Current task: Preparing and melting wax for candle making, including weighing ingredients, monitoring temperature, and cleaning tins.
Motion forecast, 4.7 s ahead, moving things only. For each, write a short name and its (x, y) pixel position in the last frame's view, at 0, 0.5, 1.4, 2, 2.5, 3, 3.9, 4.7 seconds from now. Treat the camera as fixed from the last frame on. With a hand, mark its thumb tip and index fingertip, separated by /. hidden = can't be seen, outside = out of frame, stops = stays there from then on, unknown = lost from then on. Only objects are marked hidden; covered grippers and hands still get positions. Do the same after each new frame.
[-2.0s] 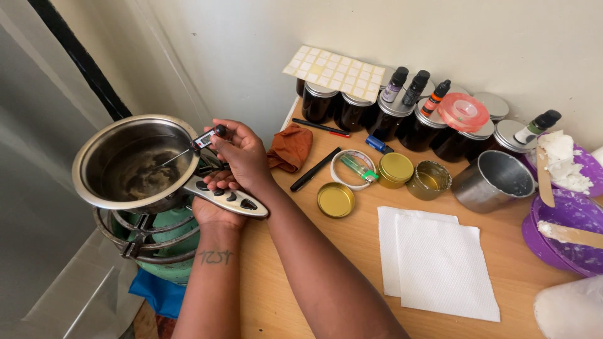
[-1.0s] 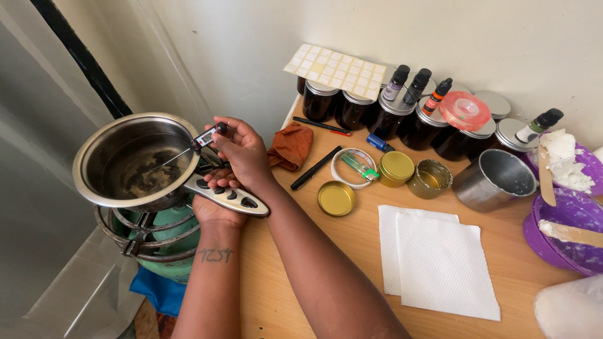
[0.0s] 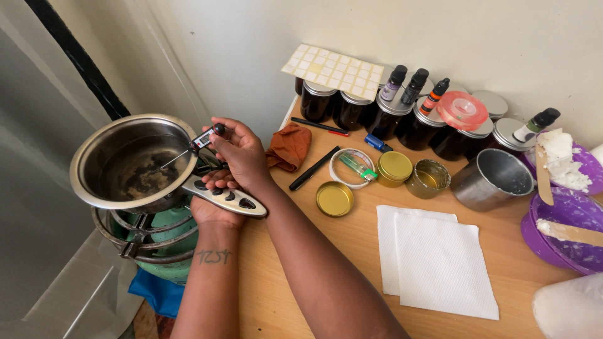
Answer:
digital probe thermometer: (200, 142) (201, 141) (210, 141) (323, 189) (387, 233) (374, 213) stops
open gold tin with wax residue: (428, 178) (428, 178) (428, 178) (428, 178) (428, 178) (428, 178) (372, 190) (188, 143)
left hand: (204, 176)/(204, 178) (205, 175)/(205, 177) (210, 171)/(208, 171) (198, 187)/(209, 165) (189, 189)/(165, 206) (352, 230)/(350, 198) (368, 230)/(333, 173) (211, 165)/(176, 125)
right hand: (212, 136)/(214, 118) (214, 135)/(216, 117) (231, 138)/(236, 125) (354, 163)/(356, 159) (405, 207)/(406, 201) (417, 195)/(447, 176) (369, 207)/(422, 159) (382, 203)/(396, 168)

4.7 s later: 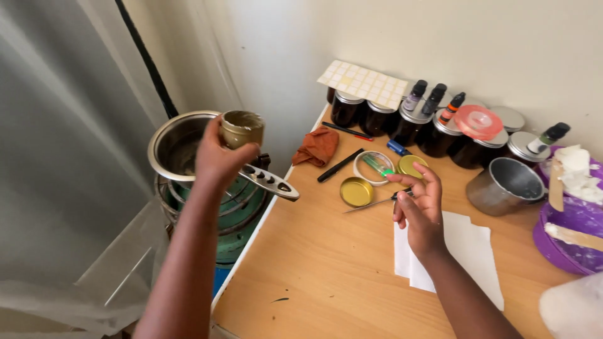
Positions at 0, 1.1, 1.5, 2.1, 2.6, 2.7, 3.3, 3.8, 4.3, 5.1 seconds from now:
open gold tin with wax residue: (241, 130) (200, 137) (200, 136) (222, 160) stops
gold tin lid: (356, 191) (356, 191) (356, 191) (356, 191) (360, 189) (361, 189) (232, 129) (353, 170) (398, 198) (396, 209)
left hand: (256, 150)/(231, 116) (216, 153)/(182, 130) (211, 145)/(177, 122) (355, 180)/(351, 158) (371, 205)/(351, 166) (369, 204)/(352, 164) (244, 156)/(229, 101) (339, 152)/(353, 159) (382, 181)/(407, 194) (379, 199)/(396, 199)
right hand: (402, 195)/(417, 165) (358, 215)/(362, 183) (356, 215)/(357, 185) (393, 194)/(395, 178) (404, 188)/(405, 178) (403, 187)/(404, 178) (401, 189)/(400, 179) (410, 185)/(400, 180) (454, 192)/(448, 196) (422, 262)/(431, 263)

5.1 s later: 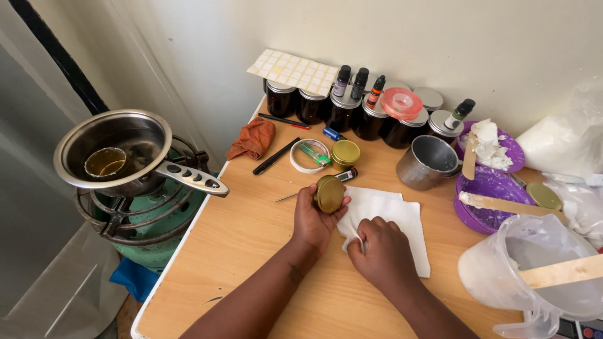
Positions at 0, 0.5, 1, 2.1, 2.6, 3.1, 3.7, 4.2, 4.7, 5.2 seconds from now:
gold tin lid: (330, 194) (335, 196) (337, 198) (359, 202) (355, 196) (361, 215) (366, 210) (360, 209) (361, 210) (372, 215)
white paper towel: (388, 229) (393, 229) (395, 231) (400, 233) (408, 211) (374, 225) (372, 238) (370, 238) (371, 239) (377, 234)
left hand: (314, 187)/(330, 184) (319, 188)/(326, 184) (322, 188)/(331, 186) (375, 221)/(348, 180) (343, 186)/(341, 189) (371, 223)/(362, 204) (365, 220)/(353, 199) (365, 222)/(345, 199) (365, 222)/(348, 198) (370, 215)/(354, 201)
right hand: (359, 242)/(366, 243) (363, 241)/(368, 242) (366, 239)/(374, 244) (357, 238)/(367, 235) (403, 236)/(400, 229) (365, 237)/(378, 200) (374, 233)/(369, 203) (372, 230)/(363, 204) (371, 232)/(366, 203) (382, 224)/(374, 215)

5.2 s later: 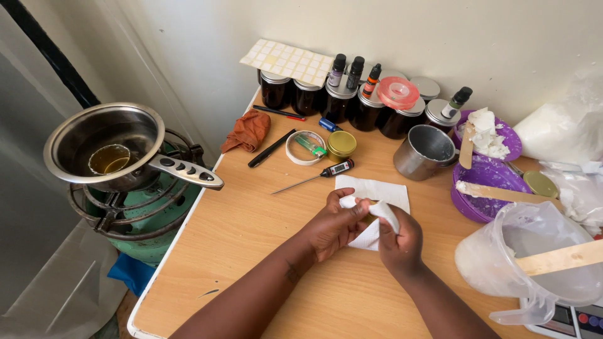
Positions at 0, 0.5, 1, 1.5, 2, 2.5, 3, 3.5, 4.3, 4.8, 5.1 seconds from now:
gold tin lid: (369, 205) (380, 211) (359, 227) (363, 224) (357, 214) (339, 199) (340, 195) (341, 191) (350, 191) (335, 192) (323, 184)
white paper towel: (375, 224) (388, 223) (369, 234) (372, 232) (370, 226) (396, 212) (357, 203) (355, 204) (342, 230) (356, 204) (393, 199)
left hand: (368, 204)/(352, 192) (359, 192)/(352, 176) (356, 193)/(360, 186) (361, 195)/(358, 182) (354, 191)/(360, 188) (328, 178)/(349, 181) (335, 177)/(358, 182) (338, 173)/(342, 169) (345, 175)/(368, 189) (332, 169)/(338, 168) (309, 164)/(328, 155)
right hand: (380, 213)/(372, 205) (401, 195)/(392, 220) (367, 217)/(364, 211) (382, 214)/(370, 213) (391, 208)/(376, 191) (413, 214)/(430, 206) (355, 221)/(347, 209) (336, 234)/(352, 202) (342, 246)/(341, 210) (355, 223)/(354, 223) (378, 210)/(380, 194)

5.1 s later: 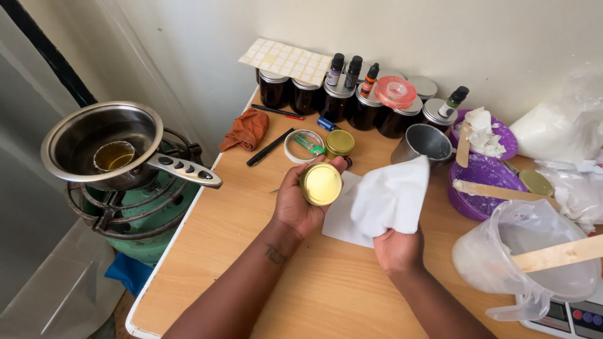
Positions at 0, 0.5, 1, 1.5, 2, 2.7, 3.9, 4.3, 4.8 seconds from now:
gold tin lid: (321, 184) (354, 220) (352, 223) (361, 212) (362, 218) (373, 208) (376, 205) stops
white paper towel: (391, 198) (368, 239) (357, 246) (357, 240) (361, 240) (369, 235) (376, 223) (368, 220) (371, 222)
left hand: (308, 164)/(327, 154) (343, 192)/(341, 173) (350, 192)/(345, 170) (342, 179)/(350, 185) (354, 189)/(353, 189) (346, 185)/(351, 186) (361, 218)/(358, 201) (350, 200)/(347, 192) (359, 200)/(348, 191)
right hand: (377, 209)/(379, 193) (358, 214)/(358, 190) (361, 203)/(355, 190) (366, 206)/(365, 200) (353, 213)/(366, 197) (374, 193)/(373, 193) (390, 193)/(391, 173) (407, 186)/(382, 174) (393, 210)/(387, 172)

